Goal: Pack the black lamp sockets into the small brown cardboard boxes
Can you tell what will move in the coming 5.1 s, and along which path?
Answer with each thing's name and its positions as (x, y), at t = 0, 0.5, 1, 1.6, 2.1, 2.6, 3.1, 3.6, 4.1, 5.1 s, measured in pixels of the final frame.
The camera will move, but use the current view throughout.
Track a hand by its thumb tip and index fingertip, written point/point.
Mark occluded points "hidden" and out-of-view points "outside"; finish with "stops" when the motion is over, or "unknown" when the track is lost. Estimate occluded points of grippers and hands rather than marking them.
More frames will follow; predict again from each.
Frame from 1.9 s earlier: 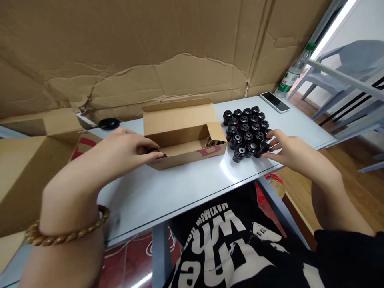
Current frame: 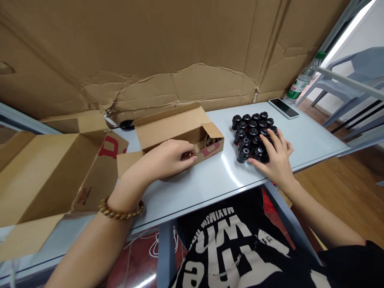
small brown cardboard box: (181, 141) (184, 140) (183, 136) (184, 131) (182, 130) (184, 135) (178, 133) (178, 137) (179, 141) (193, 143)
left hand: (195, 157)/(188, 162) (198, 155)/(191, 162) (195, 151)/(188, 159) (196, 143)/(191, 150) (164, 121)/(164, 126) (160, 138)/(169, 126) (149, 131)/(145, 117) (153, 134)/(158, 125) (162, 137)/(168, 134) (171, 138)/(177, 132)
right hand: (249, 158)/(259, 135) (250, 165)/(251, 158) (223, 179)/(214, 169) (216, 177)/(209, 163) (191, 162)/(187, 146) (204, 140)/(210, 122) (204, 145)/(204, 134) (205, 153)/(201, 137) (212, 148)/(212, 128) unknown

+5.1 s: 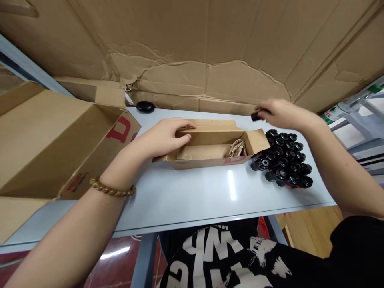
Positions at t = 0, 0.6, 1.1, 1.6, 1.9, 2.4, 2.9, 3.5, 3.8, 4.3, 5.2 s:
black lamp socket: hidden (236, 121) (232, 180) (245, 154) (245, 150) (248, 146) (246, 151) (242, 149) (240, 153) (241, 152) (245, 150)
left hand: (190, 137)/(196, 130) (196, 136)/(201, 133) (201, 135)/(200, 133) (202, 135)/(201, 134) (200, 136)/(201, 132) (201, 134)/(201, 133) (193, 120)/(194, 128) (187, 116)/(190, 125) (185, 117)/(190, 126) (183, 123)/(183, 117) (189, 123)/(188, 116)

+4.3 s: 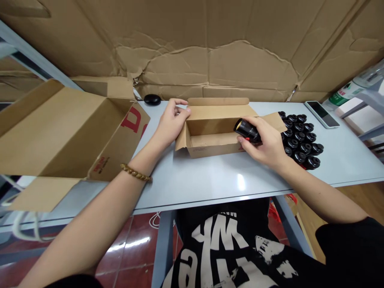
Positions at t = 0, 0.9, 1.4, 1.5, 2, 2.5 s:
black lamp socket: (248, 131) (252, 128) (249, 137) (245, 139) (248, 142) (246, 143)
left hand: (189, 110)/(188, 106) (194, 109)/(193, 104) (189, 109)/(192, 103) (189, 109)/(192, 105) (191, 113)/(194, 112) (194, 115)/(195, 117)
right hand: (239, 137)/(236, 119) (240, 137)/(241, 118) (241, 141)/(237, 126) (237, 145)/(234, 127) (240, 150)/(236, 131) (240, 148)/(233, 132)

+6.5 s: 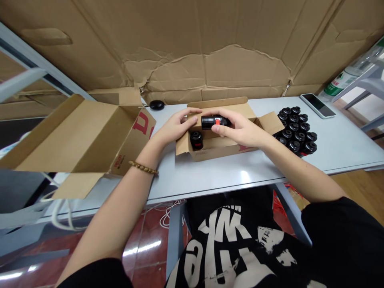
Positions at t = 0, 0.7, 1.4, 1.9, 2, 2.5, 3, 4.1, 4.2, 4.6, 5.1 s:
small brown cardboard box: (221, 136) (222, 138) (224, 138) (225, 140) (226, 142) (224, 151) stops
black lamp socket: (215, 122) (219, 129) (218, 134) (222, 143) (222, 146) (221, 148) (215, 153) (215, 154) (215, 154) (218, 154) (217, 149)
left hand: (201, 118)/(202, 113) (194, 112)/(197, 115) unknown
right hand: (208, 131)/(200, 121) (211, 130)/(201, 117) (213, 136)/(202, 123) (217, 146)/(210, 135) (215, 149)/(209, 138) (218, 151)/(206, 138) (214, 156)/(203, 141) (213, 156)/(200, 142) (213, 155)/(200, 141) (216, 156)/(205, 144) (214, 153)/(205, 140)

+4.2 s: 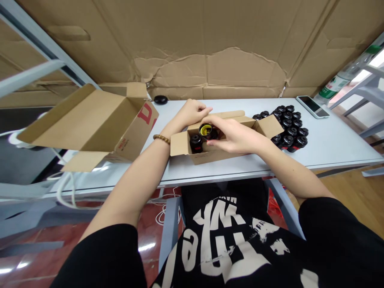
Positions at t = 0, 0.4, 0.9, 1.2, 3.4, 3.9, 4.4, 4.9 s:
black lamp socket: (209, 132) (213, 135) (213, 132) (209, 135) (194, 140) stops
black lamp socket: hidden hidden hidden hidden (257, 89) (224, 116) (212, 128) (216, 125)
left hand: (211, 109)/(197, 114) (206, 98)/(195, 109) (196, 110)/(194, 109) (199, 122)/(203, 109) unknown
right hand: (210, 142)/(198, 128) (212, 144)/(203, 133) (211, 142)/(203, 129) (209, 146)/(199, 130) (259, 85)/(247, 85) (222, 124)/(213, 116) (215, 133)/(200, 125) (216, 130)/(204, 123)

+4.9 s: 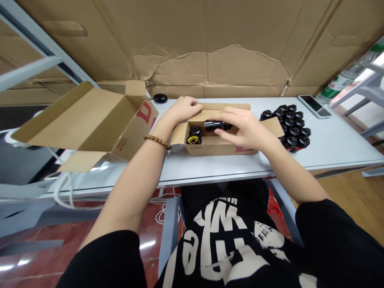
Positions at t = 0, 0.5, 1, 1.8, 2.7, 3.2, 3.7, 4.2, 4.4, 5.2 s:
right hand: (217, 130)/(205, 123) (216, 135)/(205, 127) (217, 130)/(208, 121) (219, 132)/(209, 122) (217, 135)/(211, 129) (217, 132)/(207, 124) (217, 131)/(208, 121) (218, 132)/(211, 120) (218, 132)/(209, 123) (219, 135)/(213, 129)

